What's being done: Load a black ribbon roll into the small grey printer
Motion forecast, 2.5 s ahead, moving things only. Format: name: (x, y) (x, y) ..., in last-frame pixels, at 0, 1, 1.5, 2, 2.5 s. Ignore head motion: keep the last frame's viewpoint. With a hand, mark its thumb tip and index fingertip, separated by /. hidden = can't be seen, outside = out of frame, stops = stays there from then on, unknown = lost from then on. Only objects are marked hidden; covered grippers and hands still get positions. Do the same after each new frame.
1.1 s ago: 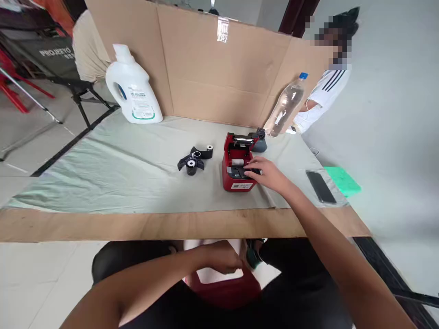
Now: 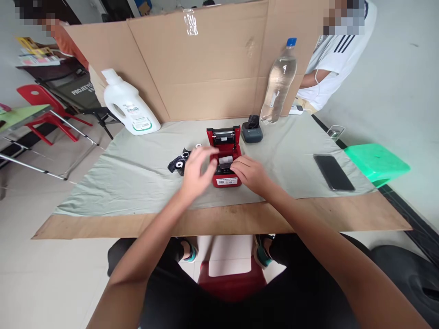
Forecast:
left hand: (214, 160)/(220, 154) (226, 170)/(228, 149) (225, 165)/(226, 141) (222, 155)/(225, 156) (222, 149)/(224, 147)
right hand: (232, 167)/(231, 172) (237, 162)/(233, 165) (232, 157)/(227, 158) (239, 155)/(231, 152) (241, 161)/(231, 159)

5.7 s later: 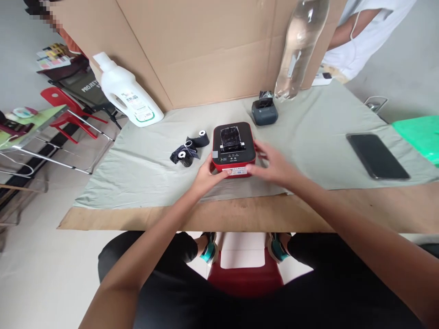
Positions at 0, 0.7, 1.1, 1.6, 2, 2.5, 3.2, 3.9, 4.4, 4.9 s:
red printer with black lid: (233, 152) (232, 114) stops
small grey printer: (264, 112) (264, 112) (262, 107) (249, 150) (241, 161) stops
left hand: (234, 171)/(225, 153) (238, 120)/(227, 113) (241, 160)/(236, 146) (232, 157)/(232, 145) (227, 163)/(232, 153) (226, 164)/(233, 156) (224, 166)/(232, 155) (225, 168)/(234, 153) (225, 168)/(234, 156) (223, 165)/(228, 149)
right hand: (241, 171)/(243, 139) (237, 122)/(239, 103) (256, 122)/(277, 104) (241, 159)/(265, 139) (234, 168)/(257, 148) (232, 170)/(256, 148) (232, 170)/(255, 148) (233, 171)/(254, 148) (234, 170)/(255, 147) (245, 155)/(253, 149)

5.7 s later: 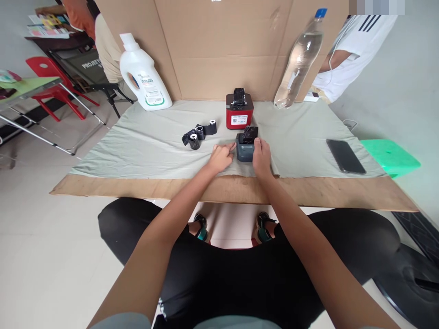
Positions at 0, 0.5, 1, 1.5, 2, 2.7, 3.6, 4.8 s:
black ribbon roll: hidden hidden hidden hidden hidden (234, 134) (213, 147) (209, 148)
left hand: (229, 154)/(236, 144) (229, 152)/(233, 137) (234, 156)/(244, 136) (235, 157)/(247, 140) (234, 155)/(245, 141) (228, 130)/(229, 130) (215, 154)/(209, 145) (213, 156)/(211, 149)
right hand: (258, 137)/(252, 140) (262, 139)/(255, 142) (263, 131)/(254, 129) (250, 131)/(249, 128) (247, 144)/(246, 140) (235, 139)/(234, 131) (212, 142)/(211, 136) (217, 145)/(217, 136)

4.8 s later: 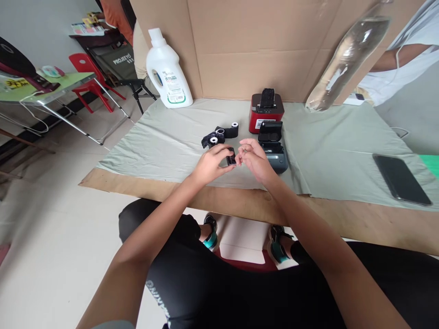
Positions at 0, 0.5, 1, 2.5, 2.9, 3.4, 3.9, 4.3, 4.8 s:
black ribbon roll: (231, 157) (234, 154) (232, 140) (280, 133) (281, 130) (279, 131) (282, 131) stops
black ribbon roll: (213, 143) (213, 143) (213, 143) (221, 134) (223, 130) (224, 131) (227, 131) (230, 129) (216, 118)
left hand: (234, 165)/(233, 157) (236, 155)/(225, 157) (200, 142)/(198, 146) (231, 150)/(231, 137) (228, 133)/(224, 124) (228, 137)/(225, 125) (227, 135)/(225, 132) (229, 138)/(227, 131) (219, 124)/(214, 117)
right hand: (242, 154)/(242, 145) (232, 157)/(230, 151) (229, 146)/(231, 141) (280, 144)/(288, 138) (278, 141)/(286, 138) (277, 143)/(285, 140) (278, 143)/(287, 140) stops

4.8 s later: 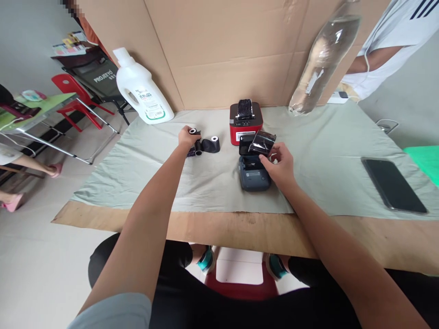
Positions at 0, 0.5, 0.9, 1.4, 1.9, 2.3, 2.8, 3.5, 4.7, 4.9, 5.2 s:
small grey printer: (254, 174) (254, 174) (254, 174) (254, 174) (254, 174) (254, 174) (254, 174) (254, 170) (250, 173) (251, 173) (281, 136)
black ribbon roll: (263, 143) (263, 143) (266, 142) (265, 142) (258, 148) (252, 155) (255, 160) hidden hidden hidden hidden
thin black ribbon roll: (198, 149) (197, 150) (177, 144) (180, 150) stops
left hand: (200, 137)/(194, 131) (203, 148)/(196, 150) (184, 148)/(180, 146) (188, 151)/(180, 153) (234, 157)/(231, 156) (248, 167)/(249, 165) (249, 173)/(247, 155) (250, 180)/(252, 182) (251, 197)/(255, 199) (252, 201)/(254, 203) (250, 198)/(252, 201)
right hand: (261, 156)/(269, 153) (261, 156)/(269, 152) (263, 154)/(272, 151) (262, 155)/(271, 151) (260, 162)/(261, 158) (258, 162)/(256, 161) (264, 167)/(263, 168) (262, 155)/(267, 154) (241, 171)/(254, 151) (240, 172)/(251, 155) (267, 136)/(285, 124)

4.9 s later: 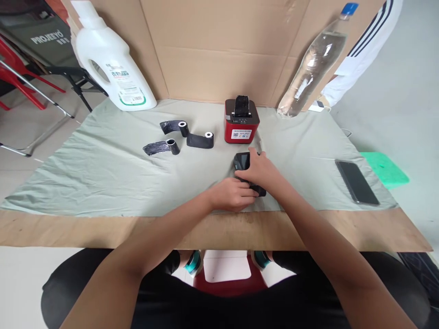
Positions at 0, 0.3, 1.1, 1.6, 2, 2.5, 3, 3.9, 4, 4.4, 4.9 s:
red printer with black lid: (241, 122) (241, 122) (241, 122) (245, 128) (244, 155) stops
small grey printer: (249, 173) (276, 138) (276, 126) stops
left hand: (251, 201)/(252, 203) (250, 198)/(250, 201) (229, 144)/(231, 130) (232, 145)/(236, 124) (226, 178)/(226, 154) (222, 172)/(230, 161) stops
right hand: (237, 172)/(248, 154) (262, 136)/(279, 125) (259, 117)/(265, 107) (242, 143)/(259, 116) (242, 173)/(261, 145) (248, 169)/(261, 145) (262, 161)/(260, 144) (262, 158)/(257, 139) (262, 158)/(257, 139) (262, 160)/(258, 142) (266, 165)/(262, 146)

